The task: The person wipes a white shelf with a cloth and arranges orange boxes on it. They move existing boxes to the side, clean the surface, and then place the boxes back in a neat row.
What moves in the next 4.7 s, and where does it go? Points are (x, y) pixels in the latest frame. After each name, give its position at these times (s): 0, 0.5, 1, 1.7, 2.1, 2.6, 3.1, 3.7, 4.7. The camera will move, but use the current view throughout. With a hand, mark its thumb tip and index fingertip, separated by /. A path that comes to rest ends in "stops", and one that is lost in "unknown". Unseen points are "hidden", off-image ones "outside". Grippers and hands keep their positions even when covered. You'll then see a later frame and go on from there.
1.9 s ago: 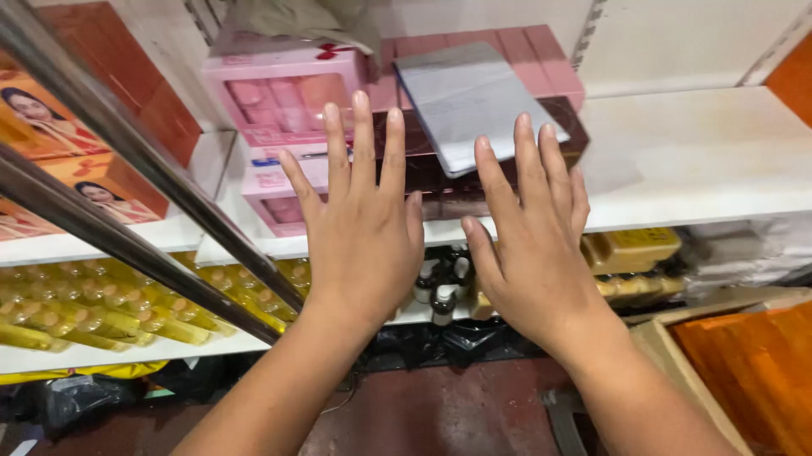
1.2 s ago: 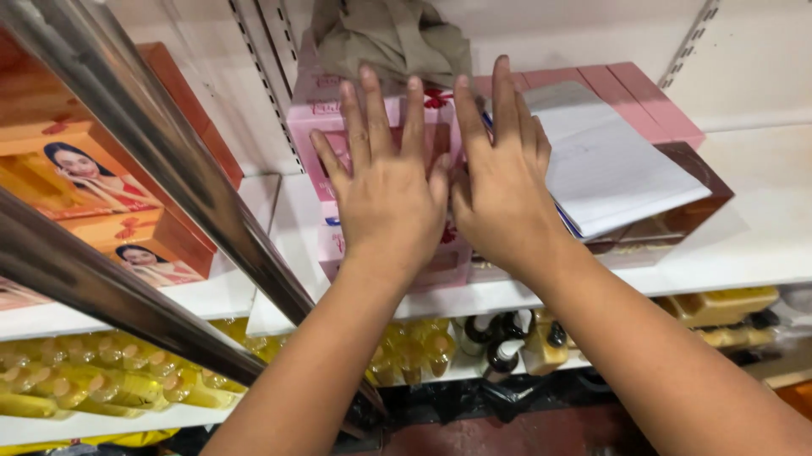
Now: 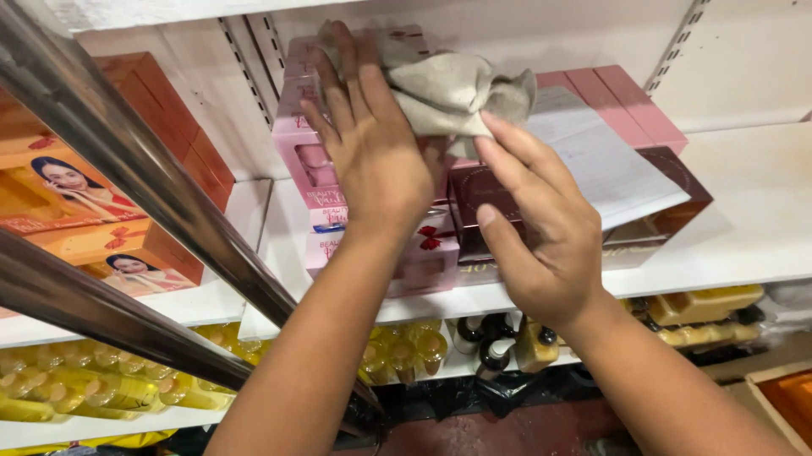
off-white cloth: (447, 89) (634, 149) outside outside outside outside outside outside outside
left hand: (445, 134)/(361, 40) (559, 143)/(543, 83) (793, 308)/outside outside outside outside outside outside outside
right hand: (485, 207)/(481, 144) (624, 223)/(632, 152) outside outside outside outside outside outside outside

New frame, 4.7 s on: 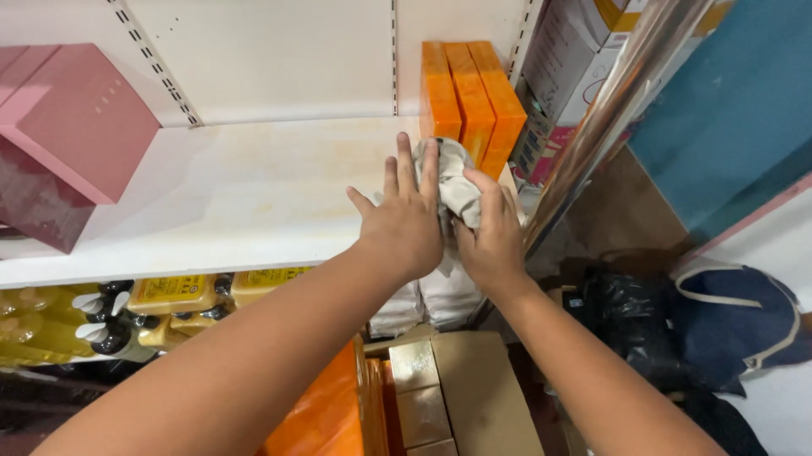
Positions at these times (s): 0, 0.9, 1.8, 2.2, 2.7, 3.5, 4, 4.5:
off-white cloth: (454, 185) (437, 212) (433, 239) stops
orange wrapped box: (439, 99) (439, 99) (439, 99) (439, 99) (431, 88) (423, 90) (415, 92) (393, 96)
orange wrapped box: (469, 101) (469, 101) (469, 101) (469, 101) (460, 97) (461, 97) (456, 103) (433, 106)
orange wrapped box: (500, 101) (500, 101) (500, 101) (500, 101) (494, 93) (497, 91) (489, 90) (471, 97)
left hand: (425, 233)/(426, 141) (411, 234)/(414, 165) (436, 165)/(441, 101) (448, 157)/(445, 104) (448, 145)/(430, 97) (408, 144)/(419, 91) (405, 140)/(410, 91) (370, 147)/(379, 96)
right hand: (456, 217)/(470, 174) (430, 228)/(438, 190) (444, 160)/(451, 110) (454, 161)/(468, 109) (459, 143)/(470, 102) (438, 138)/(477, 101) (431, 125)/(471, 105) (396, 140)/(434, 123)

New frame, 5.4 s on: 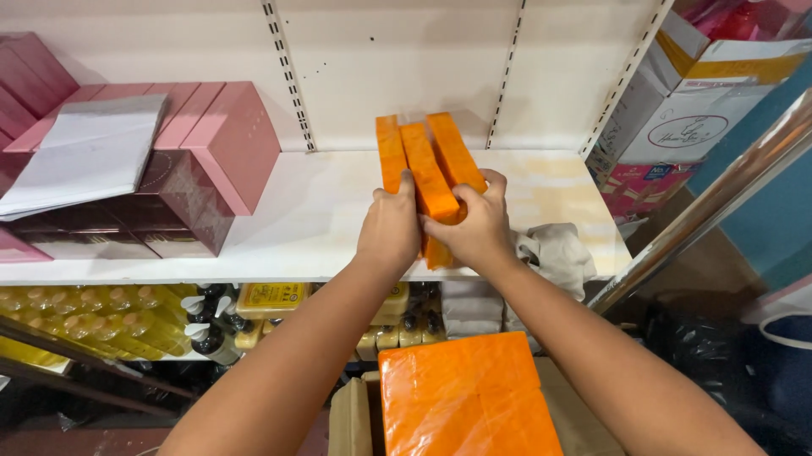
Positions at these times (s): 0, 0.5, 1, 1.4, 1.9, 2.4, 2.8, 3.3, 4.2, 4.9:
off-white cloth: (553, 257) (553, 257) (553, 257) (553, 257) (553, 257) (558, 249) (576, 236) (559, 200) (560, 188) (573, 201)
orange wrapped box: (393, 162) (397, 188) stops
orange wrapped box: (429, 180) (430, 197) stops
orange wrapped box: (457, 160) (455, 181) stops
left hand: (410, 218)/(401, 167) (474, 250)/(462, 165) (565, 240)/(555, 177) (619, 238)/(591, 182) (608, 245)/(576, 210) (572, 250)/(555, 233) (576, 243)/(567, 219) (581, 216)/(561, 190) (559, 202)/(544, 174) (570, 219)/(552, 204)
right hand: (424, 222)/(451, 195) (466, 232)/(474, 176) (577, 249)/(595, 189) (646, 257)/(651, 206) (650, 281)/(649, 232) (590, 301)/(584, 261) (576, 273)/(576, 242) (565, 221)/(570, 201) (575, 201)/(568, 191) (596, 237)/(590, 219)

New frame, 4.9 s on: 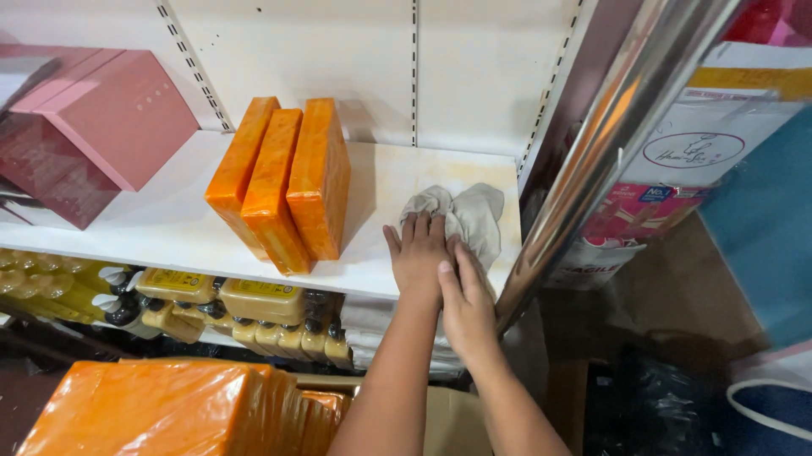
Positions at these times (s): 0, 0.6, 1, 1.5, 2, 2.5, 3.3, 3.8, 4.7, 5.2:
off-white cloth: (459, 218) (474, 294) (581, 353) (473, 232) (482, 177) (437, 194) (507, 250) outside hidden hidden
left hand: (452, 238)/(439, 219) (452, 286)/(456, 299) (452, 270)/(455, 272) (438, 235)/(431, 203) (425, 198)/(425, 181) (414, 168)/(411, 162) (455, 247)/(461, 230) (453, 371)/(453, 321) outside unknown
right hand: (445, 265)/(457, 241) (451, 345)/(457, 277) (546, 361)/(621, 323) (500, 256)/(502, 209) (474, 207)/(466, 177) (427, 225)/(420, 188) (498, 280)/(511, 239) (563, 414)/(579, 364) outside unknown

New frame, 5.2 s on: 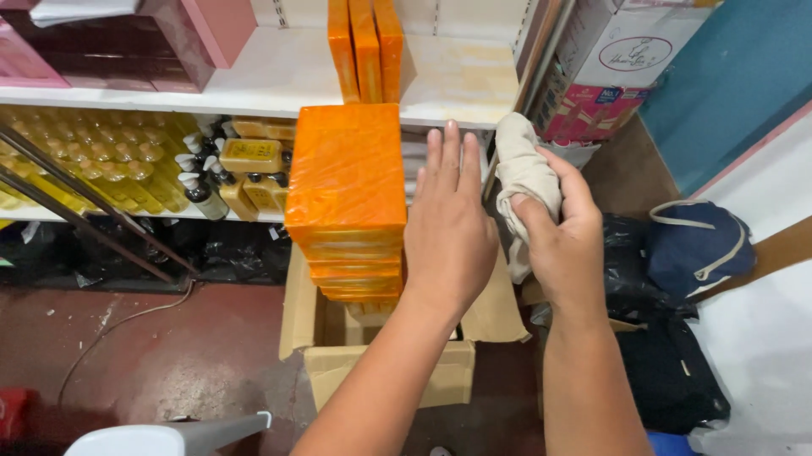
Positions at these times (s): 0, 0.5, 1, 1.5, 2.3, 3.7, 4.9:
off-white cloth: (524, 184) (328, 158) (254, 149) (186, 120) (132, 70) outside outside
orange wrapped box: (341, 48) (341, 48) (341, 48) (341, 48) (341, 48) (341, 48) (333, 14)
left hand: (474, 198)/(465, 135) (296, 174)/(273, 120) (241, 165)/(208, 113) (181, 137)/(146, 81) (131, 95)/(106, 41) (195, 12)/outside (299, 21)/outside
right hand: (517, 197)/(532, 152) (326, 194)/(339, 138) (257, 188)/(242, 118) (189, 157)/(185, 91) (132, 105)/(130, 53) outside (290, 11)/outside

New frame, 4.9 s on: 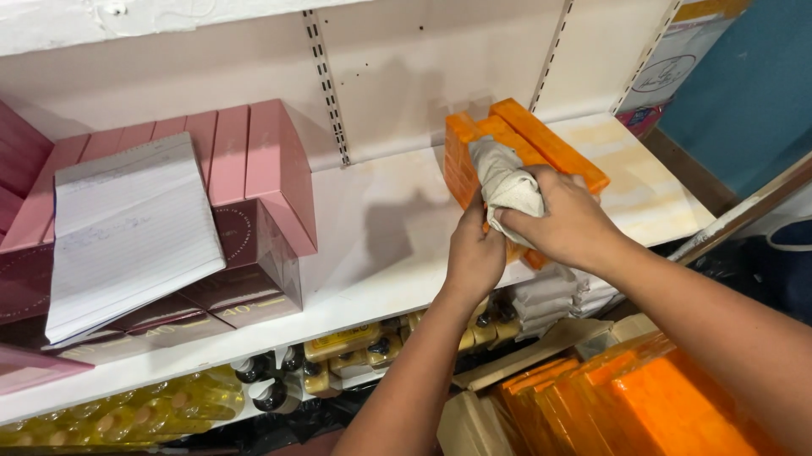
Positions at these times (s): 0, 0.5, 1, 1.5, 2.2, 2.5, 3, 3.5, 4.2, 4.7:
off-white cloth: (507, 187) (494, 185) (526, 176) (555, 200) (529, 207) (511, 202) (416, 214) (408, 205) (534, 168) (518, 173)
orange wrapped box: (464, 162) (460, 164) (476, 178) (480, 178) (471, 177) (466, 175) (371, 188) (337, 177) (358, 216) (358, 216)
orange wrapped box: (510, 144) (510, 144) (510, 144) (510, 144) (494, 165) (488, 160) (392, 172) (367, 169) (391, 210) (391, 210)
orange wrapped box: (553, 149) (553, 149) (553, 149) (553, 149) (553, 149) (553, 149) (553, 149) (553, 149) (521, 172) (525, 172)
left hand: (497, 220)/(485, 180) (547, 253)/(525, 193) (529, 223)/(454, 169) (522, 235)/(455, 173) (520, 228)/(446, 172) (508, 223)/(439, 169) (410, 223)/(343, 179) (401, 250)/(348, 165) (514, 238)/(475, 169) (492, 233)/(474, 176)
right hand: (502, 220)/(524, 175) (491, 214)/(520, 179) (516, 202)/(552, 155) (544, 236)/(591, 192) (511, 206)/(516, 188) (499, 205)/(488, 208) (411, 226)/(402, 204) (405, 223)/(393, 198) (534, 199)/(555, 138) (516, 204)/(526, 157)

